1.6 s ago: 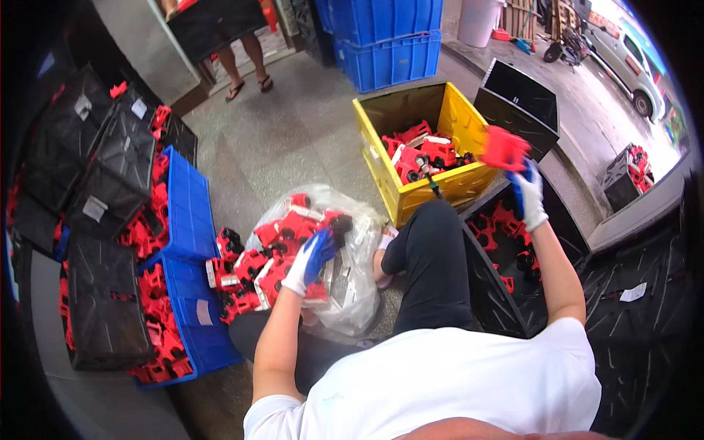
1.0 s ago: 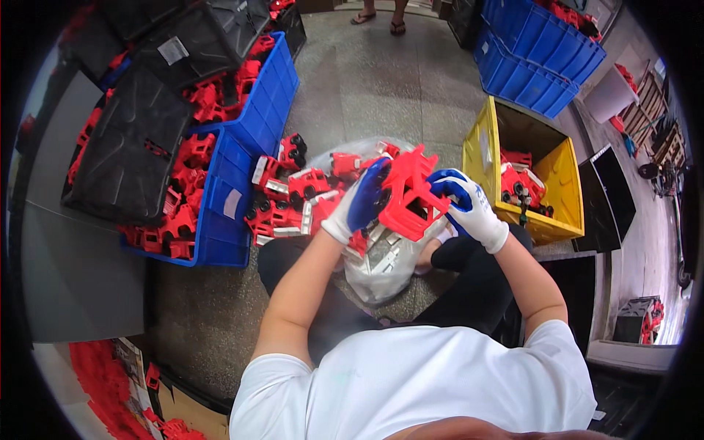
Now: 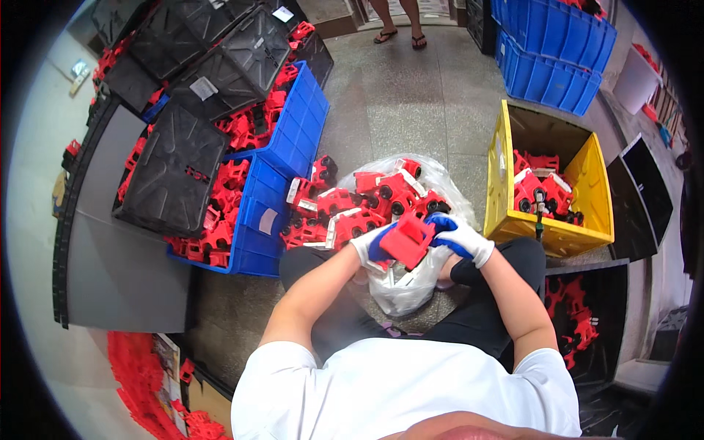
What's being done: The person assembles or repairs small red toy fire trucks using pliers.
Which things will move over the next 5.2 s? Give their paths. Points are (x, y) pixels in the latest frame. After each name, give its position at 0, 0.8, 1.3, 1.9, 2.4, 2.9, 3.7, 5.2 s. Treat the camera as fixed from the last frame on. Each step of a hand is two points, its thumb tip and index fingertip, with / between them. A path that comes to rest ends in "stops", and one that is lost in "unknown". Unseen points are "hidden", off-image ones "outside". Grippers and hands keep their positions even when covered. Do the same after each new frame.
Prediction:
red toy fire truck: (406, 240) (418, 247) (421, 247) (416, 228) (420, 237) (423, 234) (420, 235) (429, 246)
left hand: (405, 243)/(418, 237) (391, 231)/(409, 232) (393, 231)/(411, 231) (344, 74)/(348, 86) (355, 216)/(353, 210) (359, 230)/(359, 211) (370, 224)/(362, 225) (393, 247)/(424, 243)
right hand: (433, 238)/(425, 225) (435, 226)/(427, 223) (437, 226)/(428, 222) (432, 217)/(420, 211) (432, 231)/(425, 223) (439, 223)/(430, 220) (434, 227)/(426, 222) (445, 225)/(435, 223)

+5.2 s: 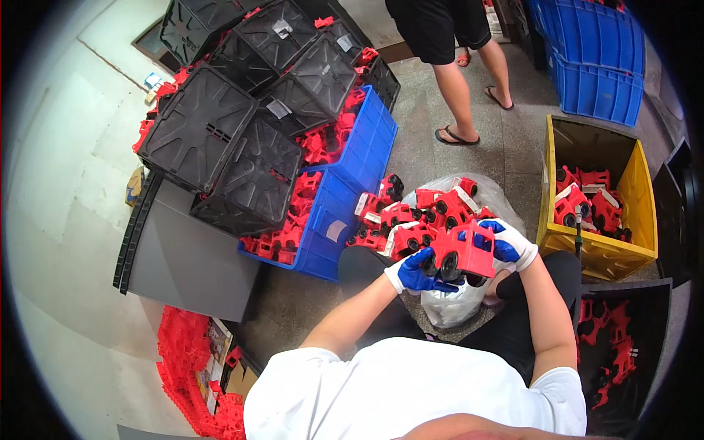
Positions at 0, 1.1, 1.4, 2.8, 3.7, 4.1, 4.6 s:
red toy fire truck: (462, 252) (447, 215) (452, 228) (459, 238) (437, 215) (468, 221) (440, 222)
left hand: (428, 249)/(461, 251) (427, 215)/(434, 215) (438, 230)/(444, 229) (437, 242)/(445, 234) (424, 232)/(433, 228) (428, 231)/(440, 228) (415, 234)/(429, 228)
right hand: (477, 233)/(468, 231) (491, 208)/(483, 210) (496, 207)/(494, 203) (488, 213)/(474, 209) (478, 218)/(485, 209) (454, 147)/(458, 121) (468, 193)/(480, 185)

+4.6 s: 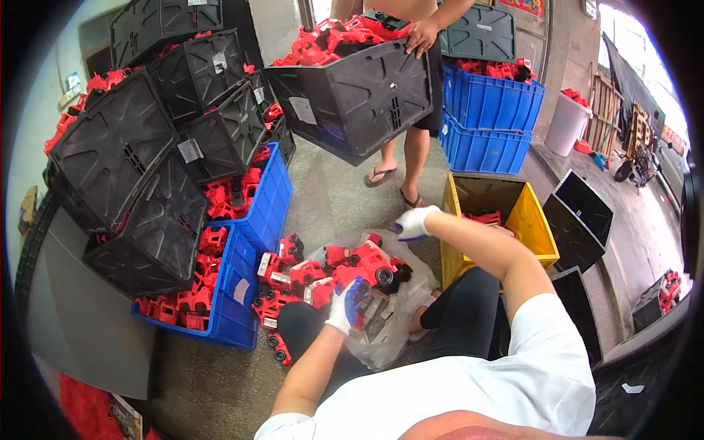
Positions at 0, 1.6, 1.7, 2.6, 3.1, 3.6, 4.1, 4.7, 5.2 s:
red toy fire truck: (366, 271) (366, 278) (366, 278) (370, 283) (368, 286) (370, 286) (369, 285) (335, 225) (310, 228)
left hand: (344, 284)/(354, 277) (355, 287)/(354, 280) (355, 288)/(354, 281) (361, 296)/(356, 288) (354, 301)/(359, 290) (361, 300)/(360, 291) (356, 295)/(360, 288) (320, 240)/(329, 238) (303, 227)/(307, 223)
right hand: (397, 240)/(403, 234) (416, 247)/(403, 232) (412, 259)/(400, 246) (416, 267)/(420, 270) (416, 267)/(420, 268) (416, 266)/(420, 268) (417, 265)/(422, 269) (420, 266)/(429, 270) (426, 297)/(428, 293)

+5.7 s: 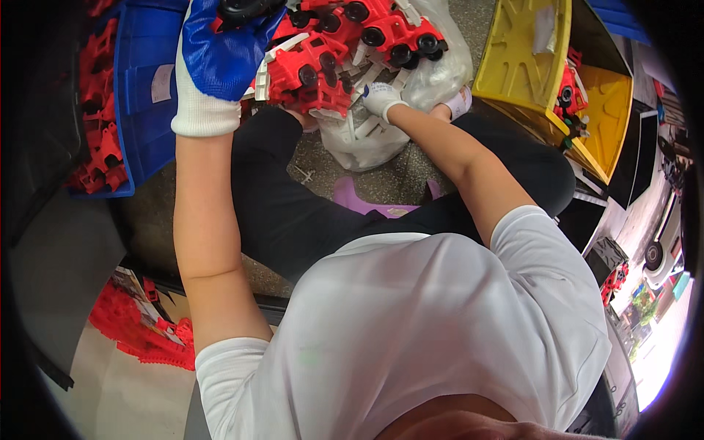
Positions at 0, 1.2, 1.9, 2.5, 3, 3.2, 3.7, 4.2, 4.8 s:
red toy fire truck: (248, 7) (313, 28) (354, 59) (403, 75) (400, 109) (399, 107) (400, 114) (389, 118) (408, 144)
white plastic toy ladder: hidden (433, 54) (502, 42) (474, 37) (416, 82) (433, 78) (414, 96) (405, 90) (412, 100)
left hand: outside (269, 34)/(285, 28) (318, 67)/(333, 56) (379, 104)/(364, 30) (399, 127)/(385, 58) (397, 123)/(390, 60) (395, 131)/(401, 72) (390, 127)/(384, 75) (411, 144)/(410, 98)
right hand: (364, 99)/(365, 95) (424, 55)/(419, 45) (507, 49)/(488, 38) (484, 67)/(484, 38) (436, 101)/(433, 66) (456, 99)/(443, 73) (431, 111)/(427, 82) (423, 109)/(425, 76) (422, 118)/(430, 91)

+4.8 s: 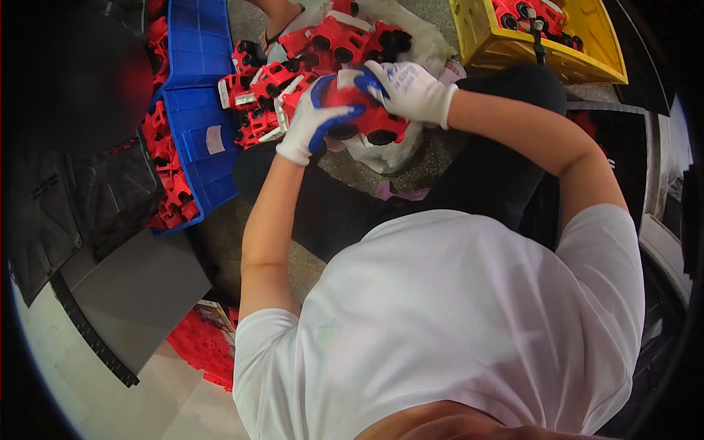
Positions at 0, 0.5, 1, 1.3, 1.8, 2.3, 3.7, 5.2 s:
red toy fire truck: (365, 112) (378, 132) (392, 133) (403, 139) (310, 63) (343, 65) (375, 156) (397, 178)
white plastic toy ladder: (354, 79) (399, 149) (414, 143) (410, 131) (272, 58) (307, 49) (397, 149) (410, 184)
green-handled pliers: (538, 42) (538, 42) (538, 42) (538, 42) (538, 42) (576, 26) (463, 123) (460, 163)
left hand: (355, 109)/(348, 78) (392, 170)/(389, 116) (417, 180)/(389, 115) (388, 165)/(365, 122) (274, 84)/(299, 64) (319, 106)/(310, 80) (364, 158)/(369, 131) (385, 188)/(397, 166)
right hand: (368, 89)/(367, 67) (419, 171)/(409, 120) (431, 161)/(420, 115) (436, 120)/(427, 94) (578, 38)/(574, 42) (566, 36)/(568, 37) (475, 169)/(453, 138) (480, 192)/(467, 162)

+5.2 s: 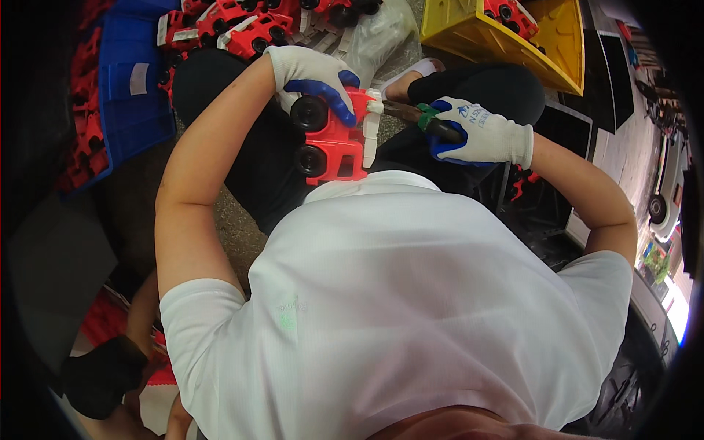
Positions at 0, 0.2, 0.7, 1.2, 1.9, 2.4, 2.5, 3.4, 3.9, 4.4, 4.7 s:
red toy fire truck: (333, 134) (330, 127) outside (376, 17) (376, 36) (376, 40) (394, 21) (505, 9) stops
white plastic toy ladder: (372, 126) (369, 120) (420, 27) (431, 46) (419, 66) (410, 67) (430, 47) hidden hidden hidden hidden
green-handled pliers: (424, 117) (422, 121) (471, 107) (444, 124) (438, 131) (419, 127) (443, 103) outside (427, 24) (430, 56) (469, 66)
red toy fire truck: outside outside outside outside outside outside outside outside (329, 22) (350, 49) outside
left hand: (345, 126)/(357, 107) (326, 122)/(349, 98) (351, 31)/(398, 2) (375, 50)/(414, 36) (368, 61)/(405, 48) (359, 64)/(393, 49) (375, 52)/(400, 11) outside (330, 22)/outside (336, 49)/(364, 8) outside
right hand: (441, 148)/(429, 118) (434, 150)/(429, 124) (464, 144)/(443, 135) (441, 159)/(420, 137) (432, 162)/(417, 159) (410, 162)/(411, 165) (430, 131)/(422, 138) (419, 23)/(421, 9) (432, 62)/(430, 34) (432, 85)/(429, 61) (451, 105)/(429, 90)

